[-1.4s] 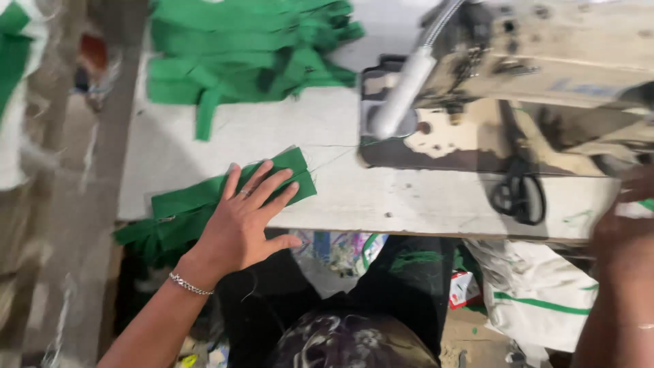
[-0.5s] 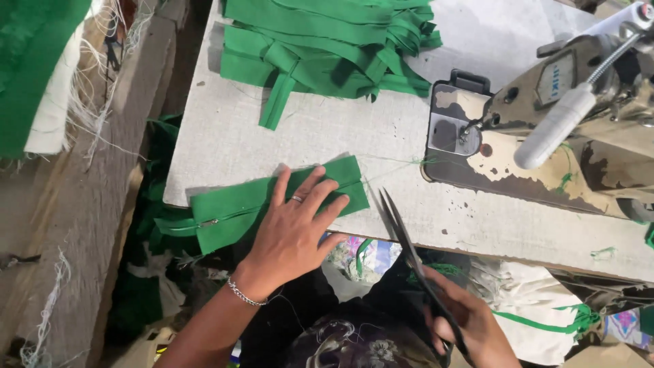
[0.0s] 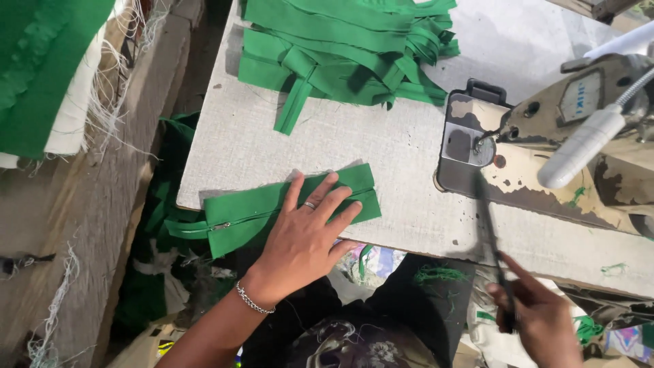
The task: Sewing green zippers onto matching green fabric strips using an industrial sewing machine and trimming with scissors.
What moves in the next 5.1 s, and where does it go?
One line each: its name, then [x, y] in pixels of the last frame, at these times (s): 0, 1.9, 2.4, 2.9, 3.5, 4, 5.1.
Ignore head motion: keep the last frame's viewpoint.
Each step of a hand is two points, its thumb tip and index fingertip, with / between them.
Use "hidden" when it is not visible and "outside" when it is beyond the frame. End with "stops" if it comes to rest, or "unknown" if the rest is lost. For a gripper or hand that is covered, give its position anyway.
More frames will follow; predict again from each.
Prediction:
green fabric strip with zipper: [286, 210] [409, 247] [411, 249] [422, 266] [442, 277] [457, 301] [480, 321]
black tailor's scissors: [496, 261] outside stops
right hand: [496, 291]/[504, 256] [416, 258]/[427, 210] [418, 261]/[429, 213] [427, 282]/[423, 237] [456, 252]/[456, 232] [458, 282]/[454, 270] [481, 302]/[484, 300]

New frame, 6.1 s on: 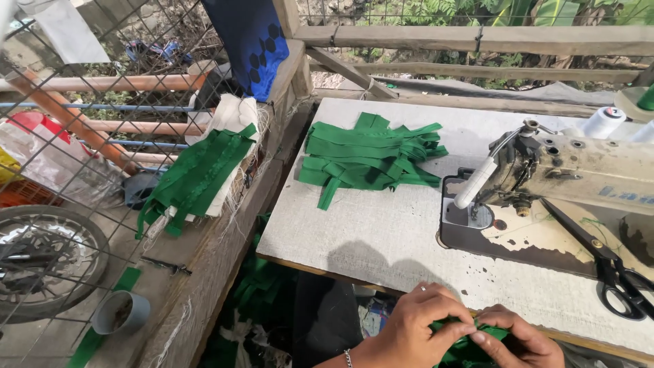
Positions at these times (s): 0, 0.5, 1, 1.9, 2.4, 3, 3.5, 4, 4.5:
green fabric strip with zipper: [465, 342] [464, 345] [461, 343] [446, 341] [405, 340] [404, 243] [401, 245] [403, 241] [405, 238]
left hand: [473, 323]/[467, 321] [471, 322]/[475, 321] [470, 338]/[472, 322] [451, 314]/[453, 314] [419, 322]/[406, 317] [467, 246]/[464, 242] [465, 244]/[461, 243] [476, 239]/[457, 242] [474, 240]/[465, 240]
right hand: [477, 339]/[474, 324] [476, 336]/[470, 326] [479, 337]/[475, 337] [463, 320]/[463, 329] [413, 331]/[409, 336] [496, 272]/[498, 262] [466, 272]/[468, 257] [465, 277]/[464, 256] [463, 279]/[458, 257]

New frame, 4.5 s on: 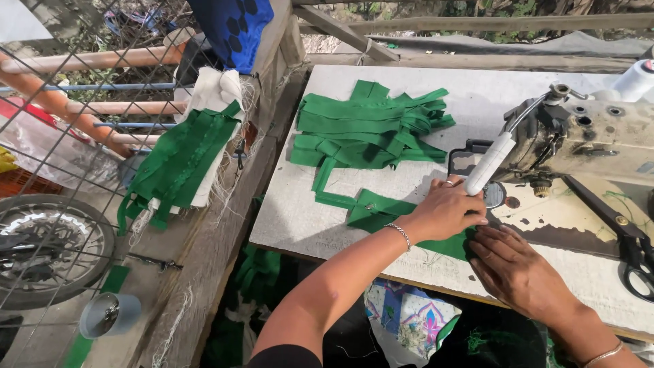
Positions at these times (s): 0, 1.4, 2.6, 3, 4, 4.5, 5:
green fabric strip with zipper: [409, 222] [415, 220] [414, 220] [417, 220] [417, 223] [421, 221] [423, 220]
left hand: [485, 222]/[475, 222] [467, 245]/[474, 231] [468, 247]/[475, 230] [470, 246]/[476, 230] [480, 222]/[479, 220] [484, 220]/[486, 216] [481, 217]/[481, 192]
right hand: [472, 267]/[467, 244] [483, 241]/[485, 227] [499, 209]/[496, 189] [495, 237]/[491, 224] [477, 250]/[487, 233] stops

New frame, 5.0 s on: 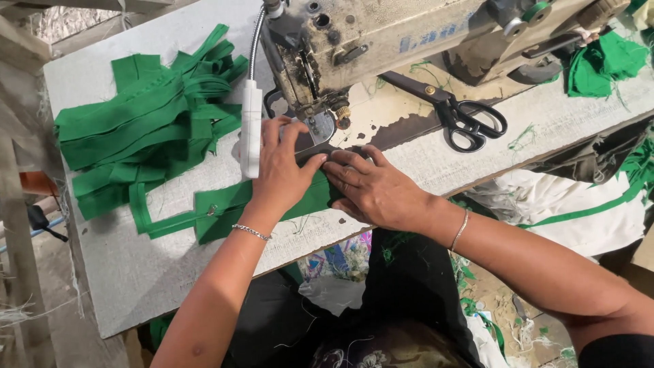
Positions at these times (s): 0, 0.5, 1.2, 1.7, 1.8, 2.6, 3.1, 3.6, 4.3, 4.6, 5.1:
green fabric strip with zipper: [266, 201] [261, 200] [256, 172] [257, 168] [256, 168] [261, 162] [260, 160] [260, 161] [257, 171] [254, 170] [264, 165]
left hand: [322, 159]/[306, 135] [323, 192]/[324, 179] [312, 166]/[314, 146] [311, 164]/[313, 145] [312, 165]/[313, 146] [315, 162]/[317, 140] [308, 155]/[312, 135] [306, 156]/[311, 138] [314, 171]/[315, 149] [315, 173]/[310, 150] [335, 168]/[315, 150]
right hand: [331, 202]/[330, 176] [329, 206]/[330, 174] [323, 184]/[321, 142] [329, 175]/[324, 139] [329, 175]/[324, 139] [488, 93]/[522, 49] [481, 98]/[528, 50] [504, 83]/[505, 80] [422, 135]/[429, 116] [331, 152]/[332, 144] [326, 131]/[345, 144]

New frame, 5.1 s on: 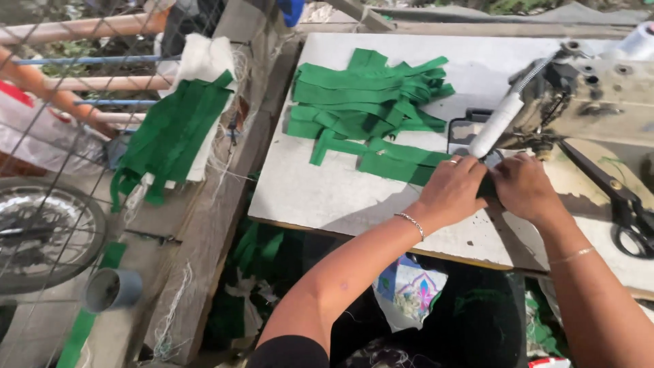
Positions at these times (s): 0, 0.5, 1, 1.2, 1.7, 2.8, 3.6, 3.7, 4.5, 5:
left hand: [488, 200]/[481, 177] [487, 175]/[485, 171] [487, 185]/[486, 170] [486, 182]/[486, 170] [481, 172]/[485, 168] [485, 179]/[484, 161] [483, 183]/[483, 187] [481, 183]/[483, 187] [478, 209]/[483, 188] [476, 205]/[482, 180]
right hand: [494, 169]/[502, 189] [496, 184]/[492, 177] [496, 178]/[492, 189] [501, 177]/[500, 186] [491, 180]/[494, 183] [486, 177]/[495, 173] [503, 200]/[498, 188] [502, 201]/[498, 189] [505, 201]/[496, 190] [504, 193]/[495, 183]

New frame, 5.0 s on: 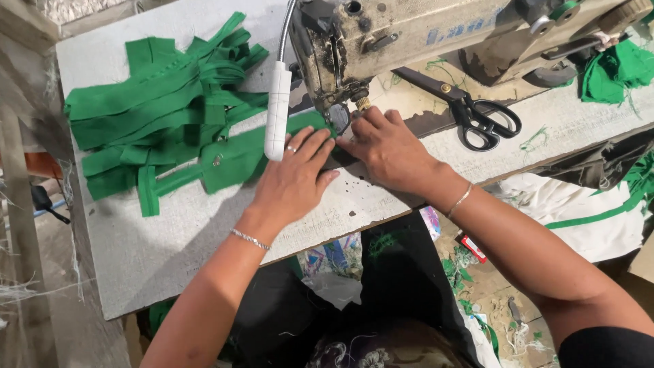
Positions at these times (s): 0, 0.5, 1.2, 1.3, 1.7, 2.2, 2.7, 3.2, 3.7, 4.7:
green fabric strip with zipper: [264, 151] [262, 145] [260, 134] [258, 141] [257, 139] [255, 136] [250, 130] [241, 134] [241, 196] [186, 260]
black tailor's scissors: [459, 100] [459, 100] [459, 100] [459, 100] [459, 100] [459, 100] [460, 100] [457, 101] [474, 163] [358, 259]
left hand: [338, 175]/[333, 145] [334, 169]/[332, 138] [333, 159]/[330, 131] [332, 159]/[330, 130] [334, 168]/[333, 144] [331, 158]/[328, 133] [326, 146]/[324, 121] [328, 151]/[320, 121] [337, 170]/[297, 140] [282, 271]/[267, 238]
right hand: [355, 152]/[343, 145] [350, 145]/[341, 138] [359, 133]/[340, 128] [357, 135]/[340, 130] [354, 138]/[347, 139] [357, 126]/[351, 130] [476, 143]/[474, 122] [480, 136]/[472, 105] [481, 204]/[474, 152] [369, 292]/[359, 251]

